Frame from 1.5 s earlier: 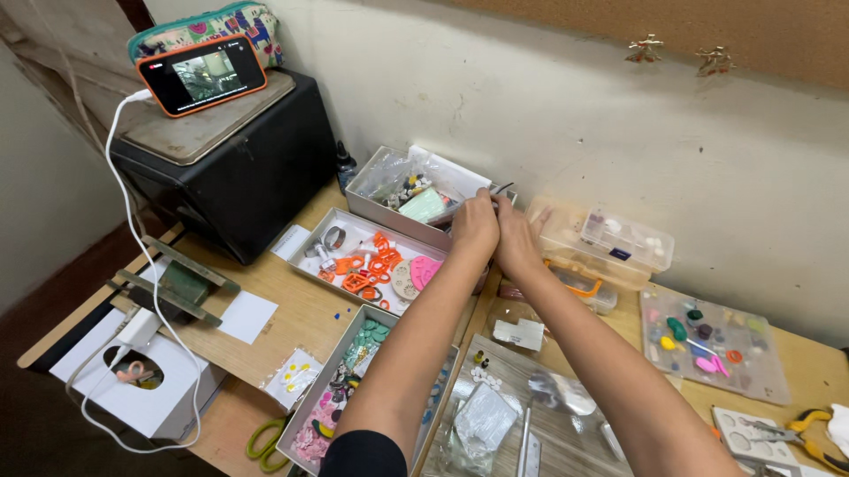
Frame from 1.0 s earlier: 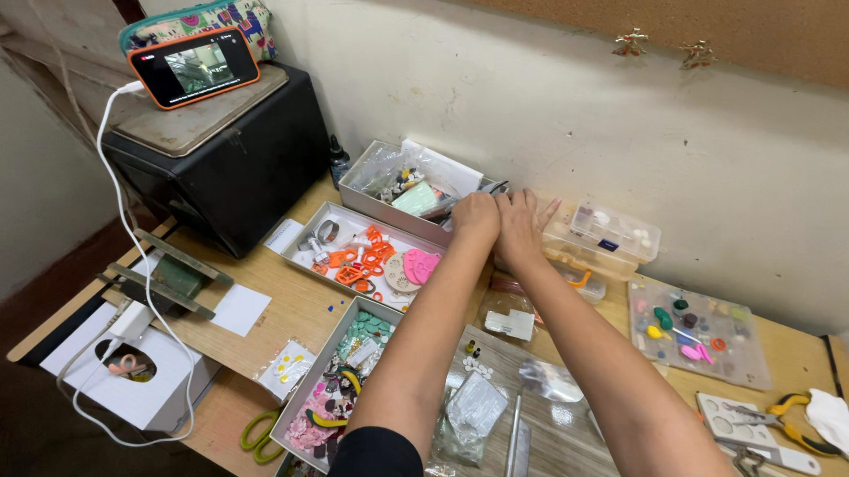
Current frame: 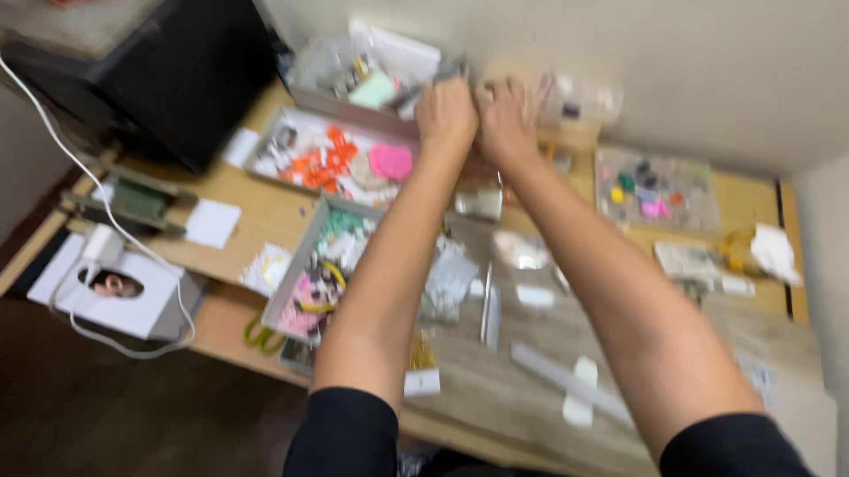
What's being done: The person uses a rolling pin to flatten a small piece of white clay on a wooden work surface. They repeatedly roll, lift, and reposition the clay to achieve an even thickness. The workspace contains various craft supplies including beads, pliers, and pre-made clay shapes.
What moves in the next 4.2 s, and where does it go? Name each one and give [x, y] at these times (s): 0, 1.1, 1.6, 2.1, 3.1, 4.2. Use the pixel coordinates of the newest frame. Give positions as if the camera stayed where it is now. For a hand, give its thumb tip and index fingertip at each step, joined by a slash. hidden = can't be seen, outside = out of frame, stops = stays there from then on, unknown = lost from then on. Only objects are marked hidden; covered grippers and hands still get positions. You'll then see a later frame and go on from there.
translucent rolling pin: [578, 387] [594, 418] [602, 420] [600, 453] [602, 422] [599, 476]
left hand: [457, 90]/[465, 92] [570, 410]/[571, 364] [570, 368]/[566, 322] [578, 440]/[574, 396] [592, 367]/[574, 380] [596, 418]/[577, 432]
right hand: [477, 109]/[477, 102] [637, 416]/[653, 379] [662, 376]/[687, 342] [643, 440]/[657, 404] [643, 376]/[650, 403] [629, 433]/[641, 460]

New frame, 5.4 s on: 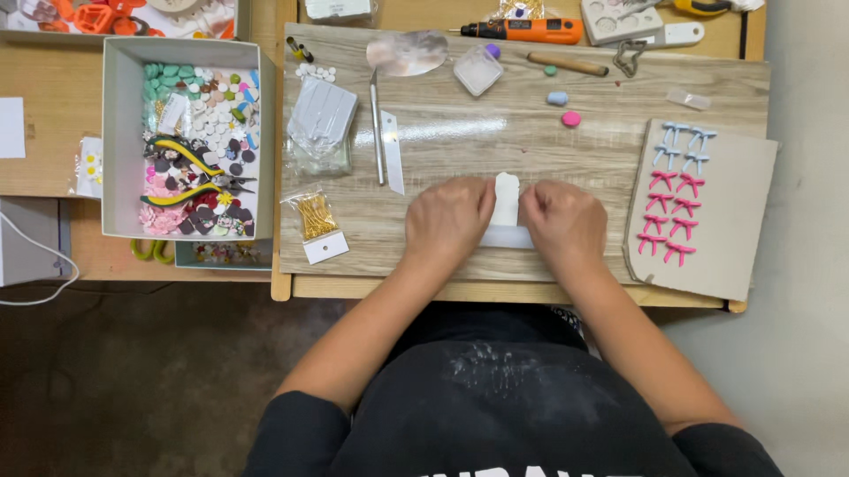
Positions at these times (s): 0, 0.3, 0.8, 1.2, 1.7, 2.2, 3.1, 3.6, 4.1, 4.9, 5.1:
translucent rolling pin: [505, 236] [509, 214] [502, 238] [502, 253] [498, 266] [499, 268] [496, 266] [498, 264] [501, 263] [496, 280] [496, 279]
piece of white clay: [505, 207] [505, 207] [505, 207] [505, 207] [505, 207] [502, 211] [501, 214] [501, 214] [504, 215] [501, 233] [502, 232]
left hand: [492, 188]/[477, 208] [496, 131]/[482, 156] [490, 182]/[476, 205] [490, 222]/[475, 241] [476, 230]/[472, 228] [475, 233]/[479, 232] [454, 230]/[434, 239] [456, 183]/[468, 161] [499, 185]/[499, 179] [493, 244]/[484, 242] [495, 244]/[485, 241]
right hand: [530, 189]/[544, 216] [535, 142]/[547, 167] [524, 193]/[537, 217] [516, 238]/[532, 244] [495, 278]/[508, 252] [495, 278]/[508, 253] [496, 278]/[508, 251] [494, 278]/[506, 248] [495, 274]/[505, 247] [501, 289]/[508, 261] [501, 288]/[509, 261]

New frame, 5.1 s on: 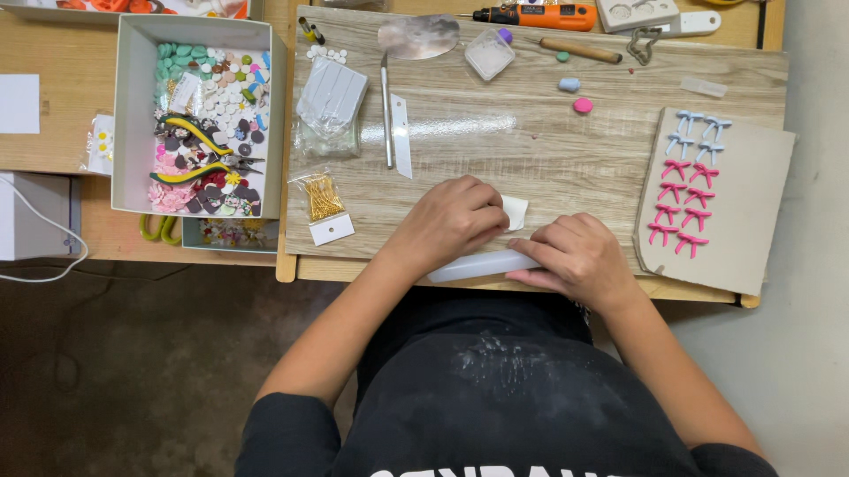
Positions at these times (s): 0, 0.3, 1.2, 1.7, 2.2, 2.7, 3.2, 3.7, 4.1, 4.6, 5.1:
translucent rolling pin: [503, 261] [504, 262] [506, 231] [512, 224] [512, 200] [514, 200] [513, 226] [515, 211] [515, 196] [512, 222] [516, 199]
left hand: [503, 226]/[493, 223] [510, 229]/[494, 226] [492, 201]/[466, 206] [502, 187]/[470, 207] [489, 131]/[470, 165] [490, 136]/[471, 167] [494, 194]/[472, 210] [495, 155]/[475, 181] [495, 130]/[475, 163] [479, 182]/[474, 166] [502, 145]/[481, 165]
right hand: [508, 271]/[517, 243] [507, 270]/[517, 244] [505, 241]/[521, 219] [539, 193]/[564, 230] [554, 144]/[572, 184] [553, 147]/[572, 181] [541, 202]/[558, 235] [548, 164]/[566, 201] [552, 146]/[569, 181] [545, 203]/[557, 240] [548, 157]/[569, 185]

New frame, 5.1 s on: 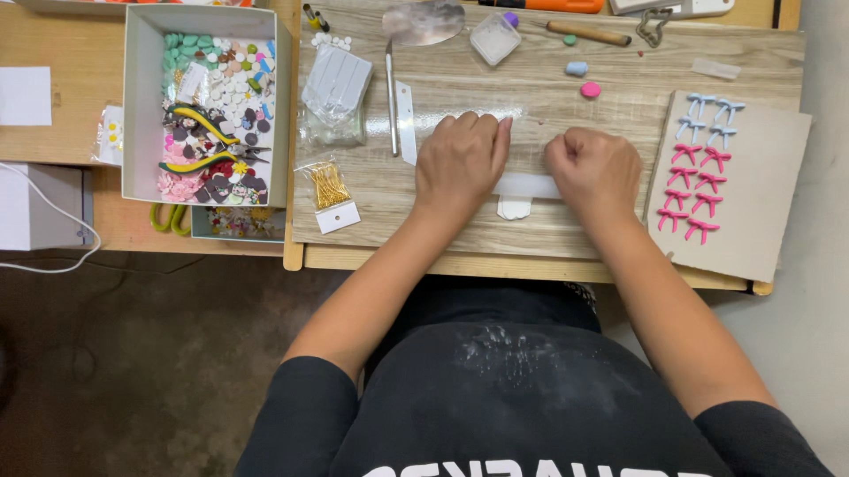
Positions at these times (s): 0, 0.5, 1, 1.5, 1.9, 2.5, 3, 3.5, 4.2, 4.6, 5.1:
translucent rolling pin: [523, 186] [519, 197] [523, 184] [523, 188] [521, 197] [524, 182] [520, 183] [518, 187] [513, 201] stops
left hand: [509, 129]/[487, 150] [504, 143]/[482, 86] [516, 130]/[486, 145] [509, 143]/[486, 171] [505, 158]/[485, 178] [507, 128]/[486, 161] [507, 134]/[483, 161] [507, 136]/[486, 160] [483, 144]/[466, 168] [481, 157]/[463, 185] [480, 150]/[460, 179]
right hand: [556, 143]/[577, 171] [556, 164]/[565, 189] [555, 145]/[573, 171] [550, 153]/[569, 176] [553, 170]/[564, 197] [547, 145]/[566, 170] [544, 150]/[562, 172] [544, 159]/[560, 183] [554, 167]/[571, 194] [554, 175]/[569, 200] [557, 170]/[576, 193]

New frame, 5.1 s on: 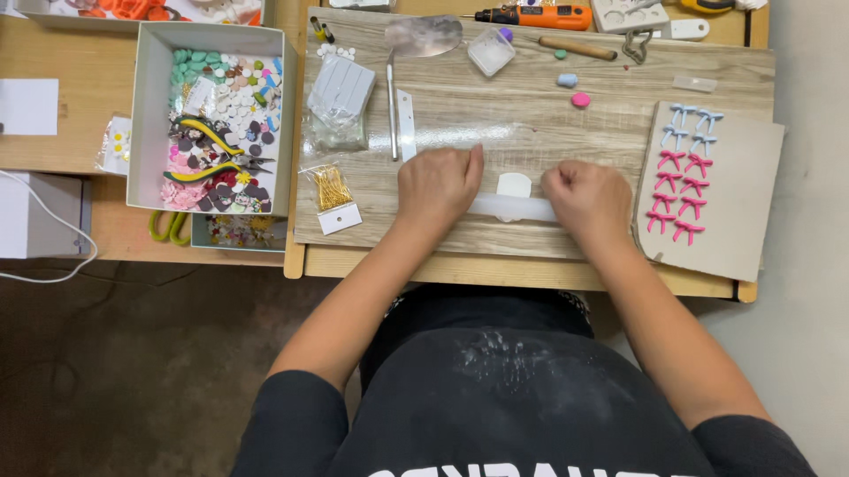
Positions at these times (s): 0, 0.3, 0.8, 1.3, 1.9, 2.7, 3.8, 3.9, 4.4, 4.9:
translucent rolling pin: [512, 208] [509, 215] [510, 191] [508, 212] [516, 245] [517, 246] [510, 248] [511, 233] [500, 215] [497, 194]
left hand: [478, 153]/[458, 182] [477, 169]/[461, 197] [472, 125]/[458, 152] [477, 175]/[460, 197] [516, 180]/[519, 170] [516, 205]/[505, 205] [473, 203]/[467, 199] [470, 199]/[453, 207] [463, 196]/[452, 214] [458, 150]/[448, 177]
right hand: [552, 174]/[569, 196] [557, 197]/[566, 226] [550, 146]/[567, 169] [543, 205]/[560, 223] [534, 254]/[542, 231] [535, 254]/[542, 232] [535, 253]/[539, 229] [535, 241]/[539, 215] [525, 189]/[554, 214] [529, 147]/[549, 172]

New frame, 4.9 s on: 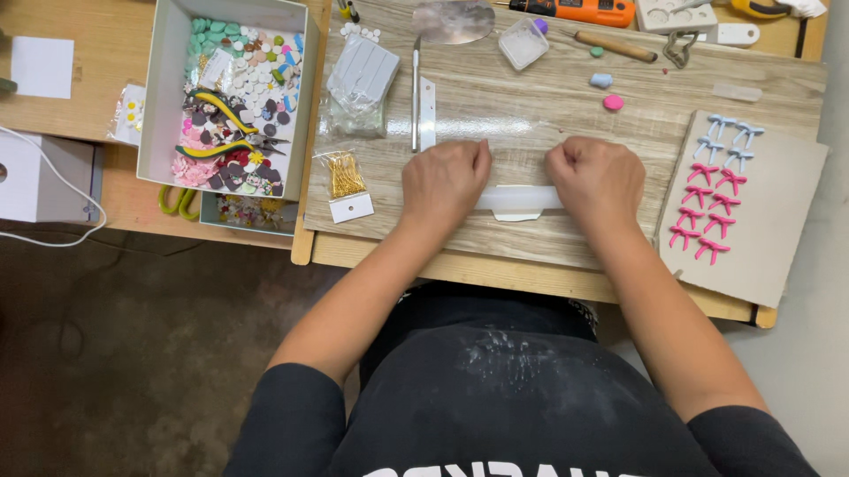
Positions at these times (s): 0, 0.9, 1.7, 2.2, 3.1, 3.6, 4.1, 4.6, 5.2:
translucent rolling pin: [519, 197] [517, 192] [520, 193] [520, 211] [521, 206] [523, 211] [521, 185] [524, 215] [525, 208]
left hand: [483, 149]/[470, 176] [489, 132]/[472, 160] [490, 128]/[475, 154] [504, 180]/[485, 196] [502, 159]/[484, 181] [503, 174]/[486, 191] [501, 122]/[483, 151] [507, 188]/[490, 202] [506, 167]/[487, 192]
right hand: [557, 151]/[575, 178] [552, 141]/[569, 164] [556, 139]/[572, 165] [552, 185]/[570, 210] [547, 168]/[566, 193] [556, 180]/[572, 208] [551, 131]/[567, 154] [557, 197]/[571, 225] [554, 179]/[576, 201]

